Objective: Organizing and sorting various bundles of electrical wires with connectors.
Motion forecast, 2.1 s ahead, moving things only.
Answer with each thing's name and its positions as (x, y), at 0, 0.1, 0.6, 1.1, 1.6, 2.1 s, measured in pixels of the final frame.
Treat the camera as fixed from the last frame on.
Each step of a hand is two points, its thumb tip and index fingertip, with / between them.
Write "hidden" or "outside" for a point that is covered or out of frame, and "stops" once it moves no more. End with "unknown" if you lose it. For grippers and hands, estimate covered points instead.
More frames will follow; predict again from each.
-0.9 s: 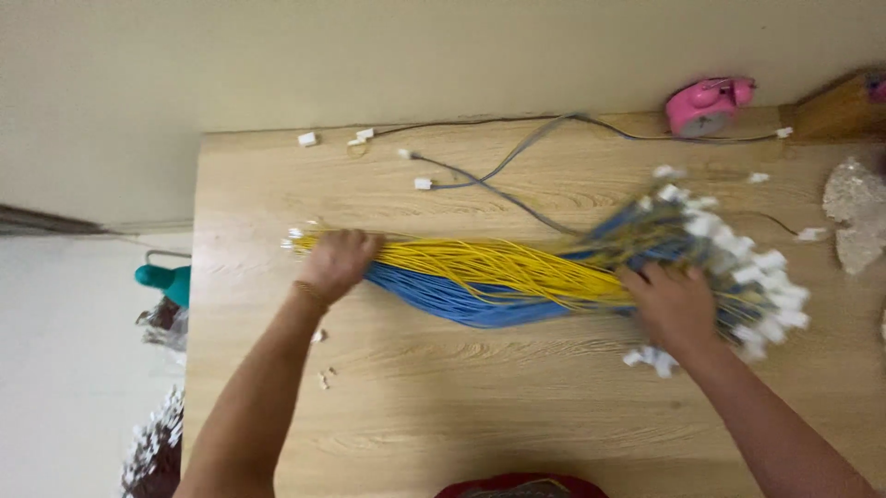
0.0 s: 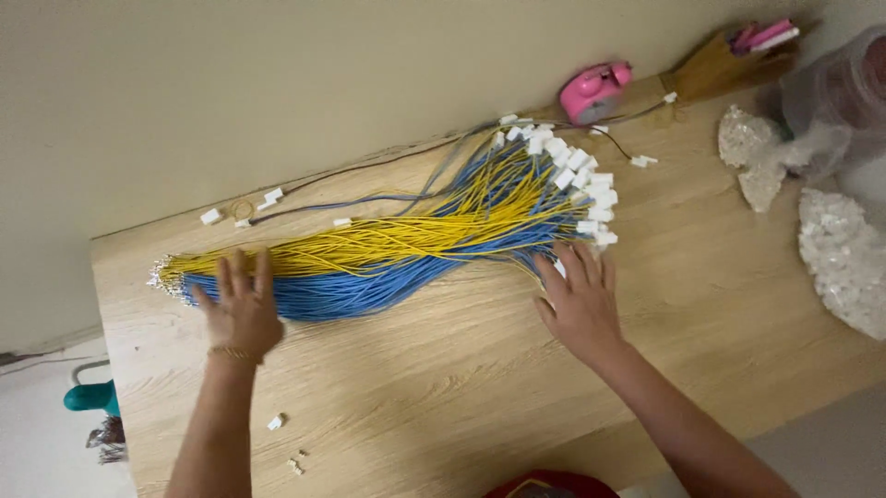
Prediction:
bundle of yellow and blue wires with white connectors: (415, 246) (417, 243) (406, 233) (436, 243) (354, 283) (331, 280)
left hand: (262, 307)/(265, 249) (310, 317)/(299, 255) (336, 299)/(291, 268) (306, 249)/(236, 292) (200, 278)/(115, 313) (175, 293)/(112, 297)
right hand: (536, 307)/(538, 258) (550, 326)/(559, 283) (563, 271)/(599, 227) (593, 198)/(612, 198) (521, 270)/(522, 252) (498, 285)/(506, 263)

